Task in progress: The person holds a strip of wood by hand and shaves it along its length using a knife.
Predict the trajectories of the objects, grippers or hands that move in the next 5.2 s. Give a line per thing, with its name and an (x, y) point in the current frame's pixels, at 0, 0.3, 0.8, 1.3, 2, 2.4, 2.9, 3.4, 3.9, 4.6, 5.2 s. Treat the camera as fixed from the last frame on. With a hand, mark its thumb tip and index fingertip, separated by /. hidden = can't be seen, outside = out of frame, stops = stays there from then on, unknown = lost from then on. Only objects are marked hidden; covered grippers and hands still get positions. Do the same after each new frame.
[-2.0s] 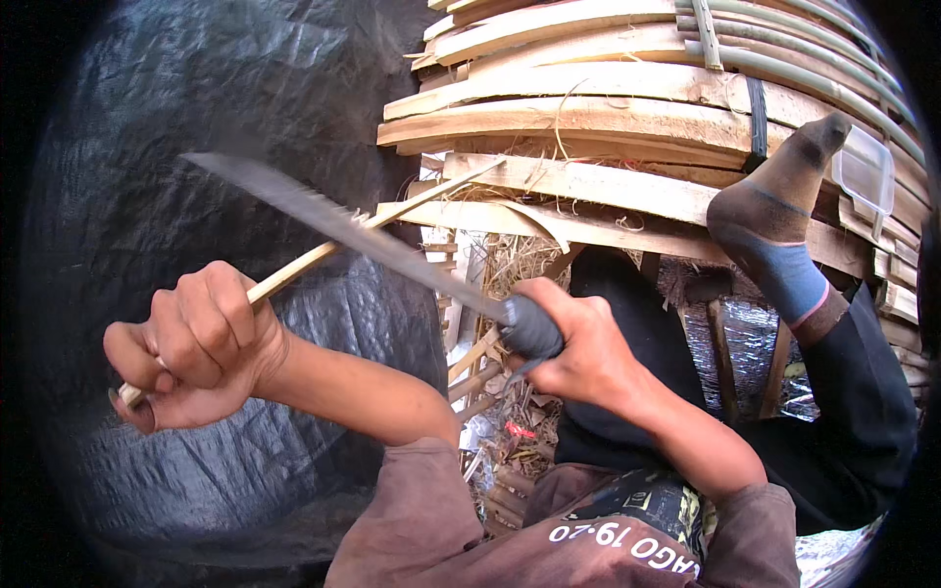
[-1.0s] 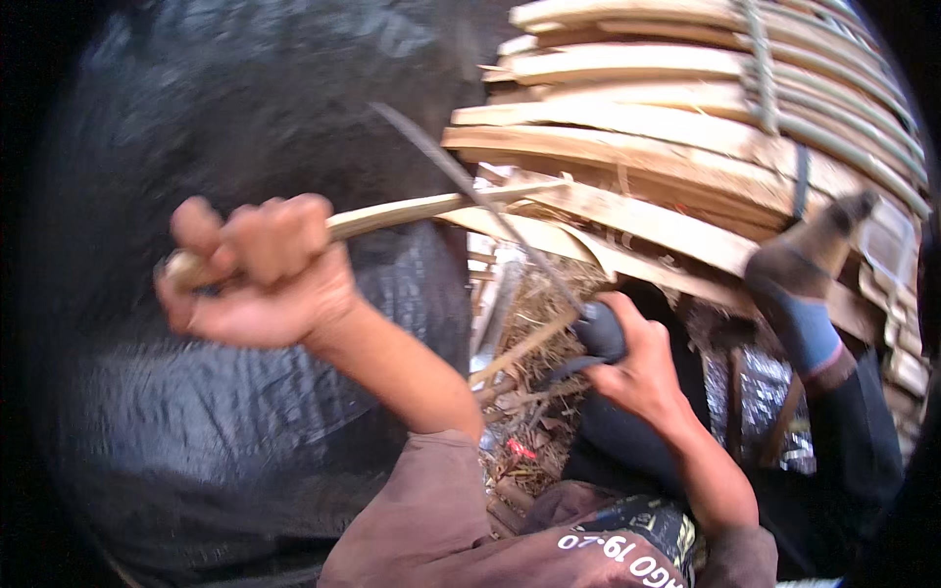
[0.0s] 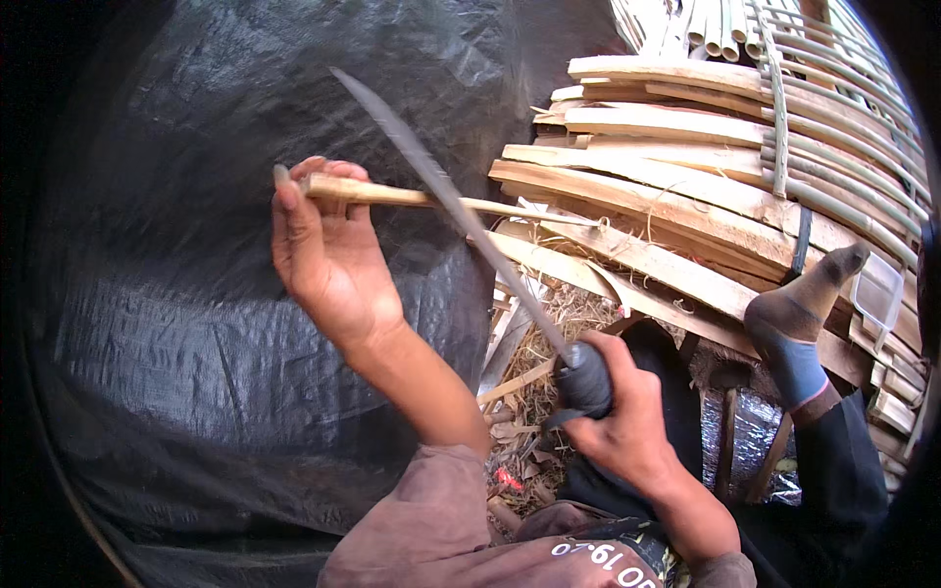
long knife with black wrapped handle: (478, 235) (527, 245) (563, 238) (625, 253) (752, 207) (779, 217) (698, 243) (588, 153) (523, 132) (516, 148) (499, 221)
thin pale wood strip: (448, 201) (457, 212) (452, 188) (466, 161) (575, 54) (583, 209) (491, 227) (496, 192) (511, 162) (497, 206) (534, 226)
left hand: (269, 204)/(300, 162) (259, 225)/(296, 185) (290, 181)/(311, 147) (311, 136)/(371, 96) (583, 65)/(579, 55) (657, 198)/(653, 158) (614, 264)/(630, 237) (649, 293)/(656, 268) (661, 294)/(665, 275) (252, 110)/(316, 68) (264, 104)/(305, 118)
right hand: (568, 406)/(581, 345) (589, 385)/(602, 342) (608, 370)/(626, 331) (647, 355)/(661, 326) (728, 350)/(745, 329) (740, 347)/(760, 326) (686, 355)/(701, 334) (610, 305)/(626, 234) (553, 248)/(561, 223) (581, 276)/(580, 236) (580, 373)/(596, 309)

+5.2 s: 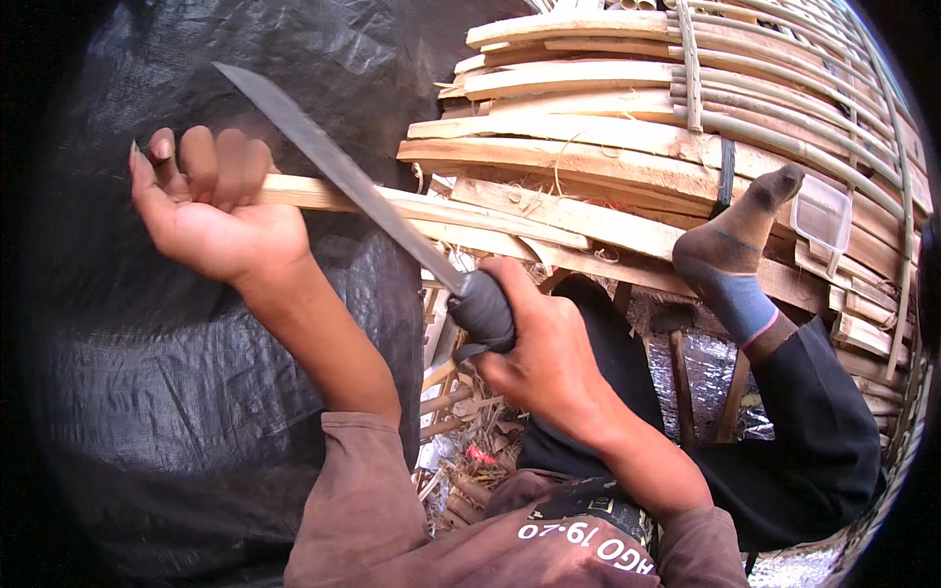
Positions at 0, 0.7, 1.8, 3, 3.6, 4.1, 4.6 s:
long knife with black wrapped handle: (376, 206) (538, 249) (377, 219) (437, 231) (410, 221) (375, 251) (505, 207)
thin pale wood strip: (397, 204) (398, 213) (331, 199) (341, 209) (340, 220) (335, 226) (365, 200)
left hand: (140, 153)/(169, 158) (137, 174)/(167, 177) (59, 248)/(88, 293) (116, 194)/(148, 258) (106, 239)/(142, 279) (114, 236)/(151, 299) (121, 196)/(153, 253)
right hand: (489, 343)/(490, 275) (574, 350)/(584, 310) (479, 348)/(475, 278) (549, 352)/(545, 305) (521, 346)/(515, 293) (523, 343)/(518, 297) (561, 300)/(571, 272)

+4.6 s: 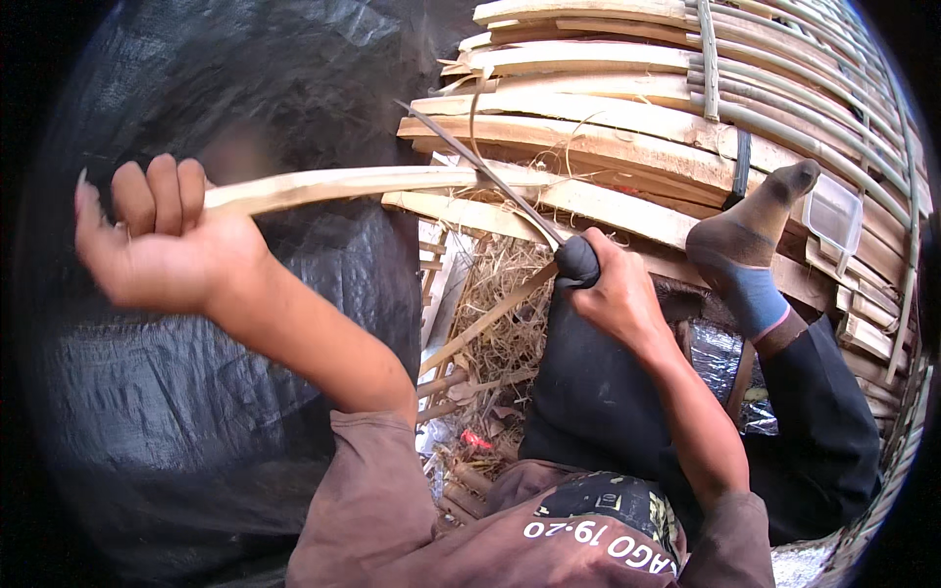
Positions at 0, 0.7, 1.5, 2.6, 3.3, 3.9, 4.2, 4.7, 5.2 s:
long knife with black wrapped handle: (504, 188) (515, 181) (548, 184) (566, 202) (568, 216) (499, 204) (446, 199) (504, 221) (547, 217)
thin pale wood strip: (353, 181) (297, 176) (297, 150) (320, 151) (308, 161) (305, 195) (308, 187) (311, 182) (316, 160)
left hand: (85, 192)/(119, 253) (105, 165)/(149, 151) (121, 107)/(196, 116) (124, 103)/(181, 127) (127, 145)/(183, 142) (133, 197)/(170, 215) (129, 193)/(166, 212) (123, 181)/(162, 195) (121, 146)/(167, 153)
right hand: (563, 286)/(574, 257) (578, 284)/(583, 256) (596, 282)/(603, 254) (605, 301)/(615, 275) (603, 310)/(615, 282) (566, 314)/(571, 274) (551, 316)/(554, 270) (569, 315)/(580, 281) (583, 306)/(594, 275)

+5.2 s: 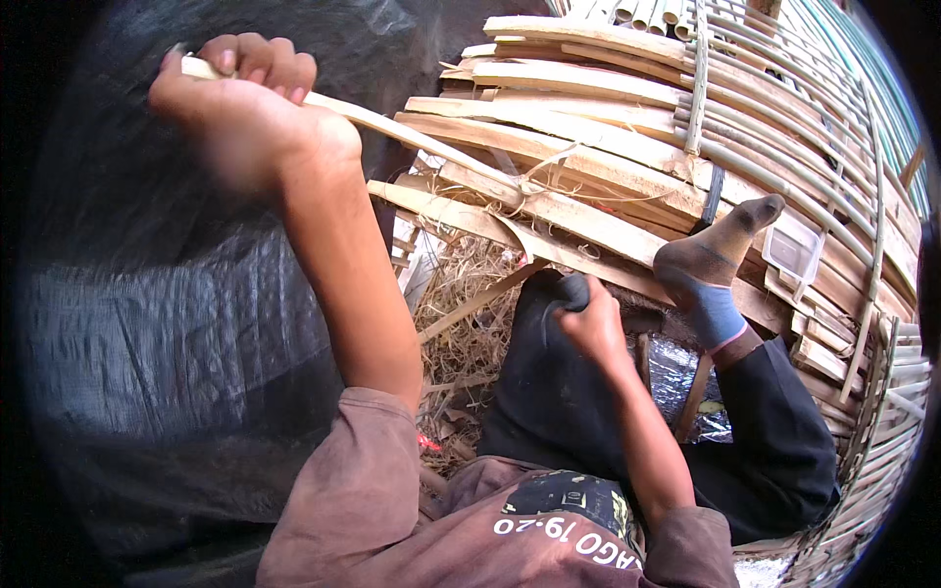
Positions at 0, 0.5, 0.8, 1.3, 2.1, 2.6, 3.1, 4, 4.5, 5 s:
long knife with black wrapped handle: (535, 223) (455, 188) (538, 218) (538, 221) (537, 214) (468, 176) (555, 220) (502, 210) (486, 218) (496, 213)
thin pale wood strip: (370, 119) (350, 130) (357, 138) (369, 131) (368, 135) (367, 132) (381, 143) (363, 150) stops
left hand: (185, 48)/(231, 70) (175, 68)/(228, 85) (179, 80)/(229, 103) (180, 75)/(227, 98) (174, 89)/(221, 114) (171, 79)/(219, 105) (170, 100)/(212, 124) (145, 124)/(197, 123) (136, 138)/(199, 128) (131, 141)/(192, 134)
right hand: (558, 309)/(571, 283) (538, 324)/(549, 285) (566, 301)/(579, 275) (562, 310)/(572, 280) (566, 311)/(578, 286) (537, 306)/(550, 270) (568, 309)/(575, 290) (543, 316)/(559, 285) (542, 324)/(554, 296) (553, 323)/(564, 295)

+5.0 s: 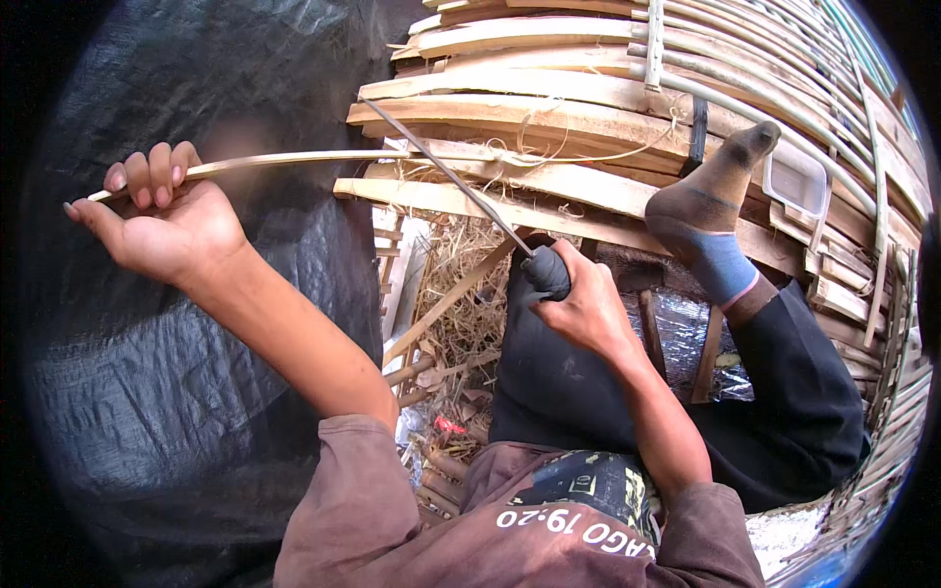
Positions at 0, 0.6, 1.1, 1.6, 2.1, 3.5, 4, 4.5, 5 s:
long knife with black wrapped handle: (466, 188) (517, 179) (520, 197) (503, 204) (520, 199) (517, 190) (446, 205) (519, 190) (506, 201)
thin pale wood strip: (294, 156) (304, 139) (309, 162) (306, 183) (306, 183) (316, 201) (300, 219) (318, 209) (305, 224)
left hand: (80, 217)/(128, 193) (85, 177)/(126, 149) (107, 198)/(134, 200) (117, 222)/(144, 237) (125, 219)/(152, 249) (147, 237)/(164, 266) (134, 269)/(157, 303) (145, 255)/(166, 290) (145, 271)/(168, 304)
right hand: (546, 296)/(554, 263) (551, 280)/(565, 249) (549, 282)/(564, 263) (536, 290)/(550, 268) (547, 289)/(561, 268) (542, 274)/(554, 252) (524, 289)/(530, 260) (544, 274)/(555, 247) (546, 294)/(556, 273)

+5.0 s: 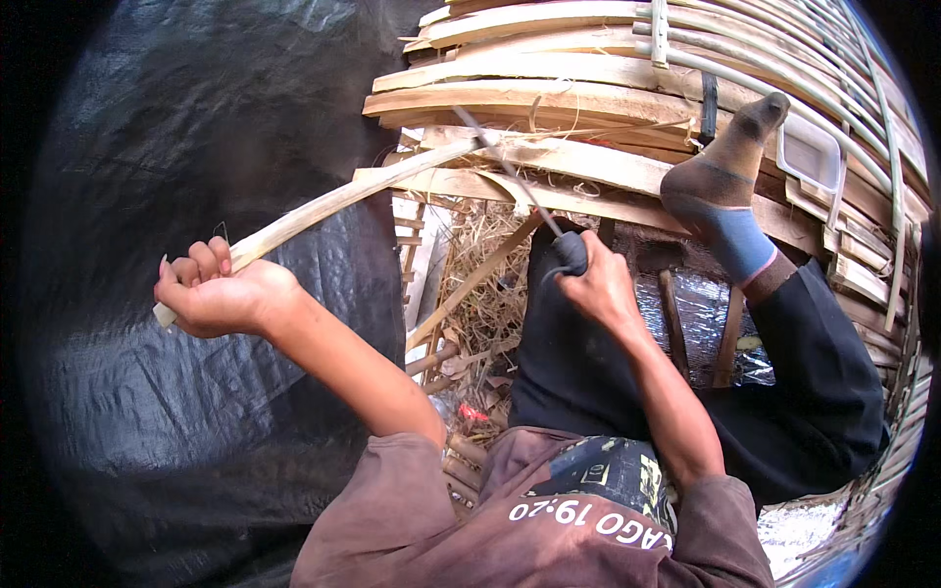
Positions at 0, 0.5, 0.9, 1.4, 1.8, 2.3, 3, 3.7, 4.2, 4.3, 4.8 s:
long knife with black wrapped handle: (522, 182) (520, 189) (533, 185) (527, 182) (529, 172) (541, 172) (375, 184) (322, 253) (373, 244) (465, 207) (285, 237)
thin pale wood strip: (321, 207) (321, 190) (321, 189) (319, 206) (324, 192) (313, 192) (290, 188) (300, 186) (298, 184) (298, 181) (293, 177)
left hand: (164, 257)/(187, 287) (160, 237)/(172, 260) (167, 232)/(174, 256) (158, 265)/(163, 260) (144, 277)/(135, 234) (135, 270)/(147, 252) (122, 265)/(120, 212) (126, 268)/(100, 270) (130, 254)/(112, 287) (128, 253)/(114, 276) (118, 255)/(88, 288)
right hand: (565, 274)/(575, 253) (559, 274)/(572, 254) (562, 270)/(574, 254) (575, 269)/(584, 242) (580, 263)/(582, 233) (585, 257)/(595, 234) (506, 341)/(502, 288) (487, 370)/(473, 312) (527, 345)/(523, 299) (553, 327)/(559, 293) (453, 356)/(447, 297)

